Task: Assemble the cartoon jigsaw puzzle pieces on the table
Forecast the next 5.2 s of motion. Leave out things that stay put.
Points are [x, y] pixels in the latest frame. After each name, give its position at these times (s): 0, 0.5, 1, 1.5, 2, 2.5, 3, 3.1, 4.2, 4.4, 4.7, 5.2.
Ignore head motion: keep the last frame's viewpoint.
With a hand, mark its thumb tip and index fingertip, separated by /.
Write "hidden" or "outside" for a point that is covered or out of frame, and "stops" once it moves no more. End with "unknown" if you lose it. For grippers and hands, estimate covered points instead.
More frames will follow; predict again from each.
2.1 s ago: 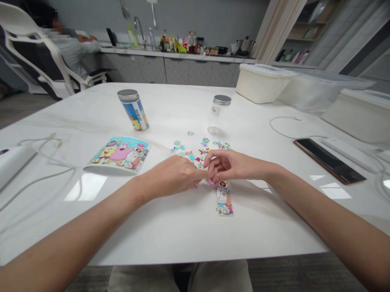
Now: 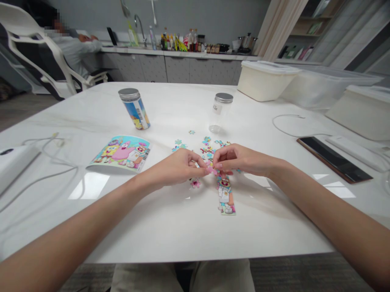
pink puzzle piece: [211, 169] [210, 170] [210, 169] [210, 169] [210, 169] [210, 170] [211, 173] [212, 174] [213, 173] [215, 181] [215, 184] [216, 187]
left hand: [211, 173]/[206, 178] [211, 175]/[205, 181] [209, 177]/[205, 181] [210, 176]/[203, 179] [209, 177]/[204, 179] [211, 176]/[204, 180] [212, 178]/[205, 182] [213, 178]/[206, 181] [210, 183]/[207, 189] [204, 199]/[206, 204] [207, 204]/[220, 208] [204, 201]/[216, 208]
right hand: [215, 170]/[215, 173] [215, 172]/[216, 176] [216, 170]/[216, 175] [215, 170]/[216, 176] [216, 171]/[216, 176] [215, 171]/[217, 177] [215, 176]/[215, 177] [216, 176]/[215, 177] [213, 168]/[212, 169] [214, 176]/[212, 174] [214, 180]/[212, 181] [215, 181]/[211, 185]

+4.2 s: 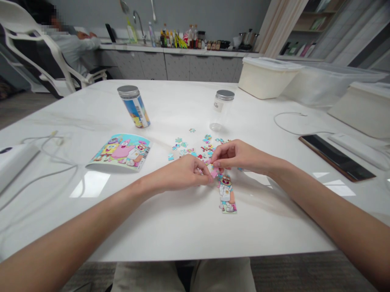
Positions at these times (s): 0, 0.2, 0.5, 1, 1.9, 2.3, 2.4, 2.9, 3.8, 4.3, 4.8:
pink puzzle piece: [214, 171] [216, 179] [216, 183] [217, 185] stops
left hand: [211, 182]/[208, 188] [205, 197]/[207, 202] [208, 203]/[221, 207] [205, 200]/[217, 206] [204, 198]/[219, 198] [203, 186]/[209, 183] [200, 179]/[203, 177] [200, 182]/[192, 184] stops
right hand: [214, 167]/[213, 168] [215, 174]/[213, 172] [215, 179]/[213, 179] [216, 180]/[213, 183] [218, 179]/[213, 183] [216, 175]/[213, 180] [215, 172]/[212, 176] [220, 153]/[214, 155] [217, 155]/[214, 158] stops

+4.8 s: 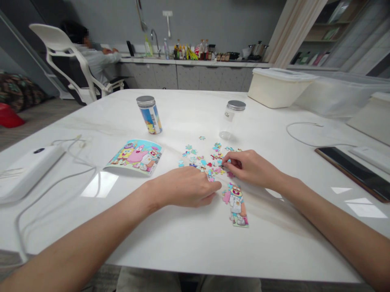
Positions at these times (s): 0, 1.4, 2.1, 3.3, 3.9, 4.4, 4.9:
left hand: [210, 192]/[204, 193] [212, 199]/[213, 194] [213, 197]/[213, 194] [205, 180]/[201, 182] [208, 185]/[201, 186] [205, 184]/[203, 183] [179, 160]/[179, 155]
right hand: [227, 166]/[225, 169] [228, 166]/[225, 170] [229, 152]/[232, 168] [240, 158]/[238, 158] [246, 159]/[243, 158] [248, 152]/[243, 154] [227, 162]/[217, 150]

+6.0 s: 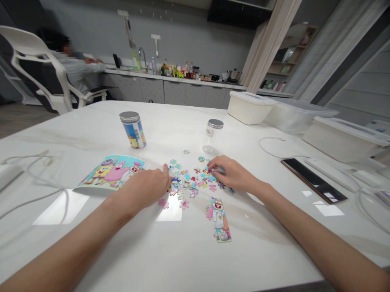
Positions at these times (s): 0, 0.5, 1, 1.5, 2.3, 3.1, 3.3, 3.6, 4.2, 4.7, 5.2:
blue and magenta puzzle piece: hidden hidden hidden [211, 176] [215, 196] stops
left hand: [165, 178]/[166, 172] [164, 178]/[163, 177] [170, 175]/[168, 171] [208, 221]/[210, 210] [207, 219]/[206, 210] [209, 225]/[208, 208] [209, 225]/[208, 209] [210, 225]/[208, 209] [198, 211]/[192, 210] [193, 205]/[185, 199] [177, 217]/[159, 199]
right hand: [214, 173]/[208, 173] [213, 173]/[209, 171] [213, 169]/[208, 168] [214, 181]/[210, 177] [216, 193]/[213, 190] [219, 192]/[214, 191] [218, 192]/[213, 191] [215, 187]/[212, 186] [224, 176]/[217, 178] [226, 167]/[224, 169] [234, 148]/[230, 159]

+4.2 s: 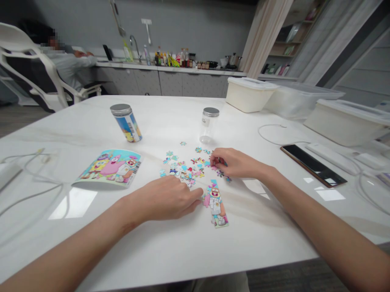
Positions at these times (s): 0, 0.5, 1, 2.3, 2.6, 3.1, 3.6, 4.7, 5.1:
left hand: [194, 200]/[189, 199] [189, 194]/[182, 189] [174, 206]/[156, 190] [165, 170]/[153, 174] [157, 168]/[153, 167] [156, 170]/[153, 176] [162, 175]/[161, 182] [153, 170]/[154, 175] [154, 167]/[153, 173]
right hand: [221, 166]/[214, 168] [223, 156]/[221, 158] [230, 137]/[228, 149] [222, 150]/[223, 159] [221, 150]/[223, 160] [222, 151]/[223, 160] [221, 150]/[222, 159] [201, 183]/[192, 191] [211, 159]/[202, 163]

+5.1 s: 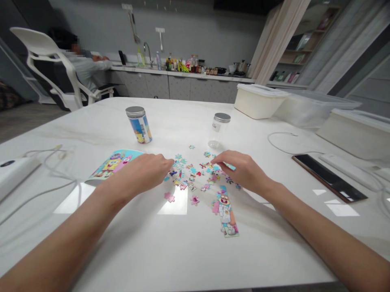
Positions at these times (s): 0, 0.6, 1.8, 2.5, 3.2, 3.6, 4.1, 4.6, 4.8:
turquoise patterned puzzle piece: [213, 164] [239, 151] [236, 154] hidden hidden hidden hidden hidden hidden
right hand: [221, 164]/[212, 167] [244, 151]/[239, 146] [245, 170]/[243, 167] [234, 165]/[235, 166] [231, 167]/[229, 167] [229, 166]/[228, 166] [226, 166]/[224, 169] stops

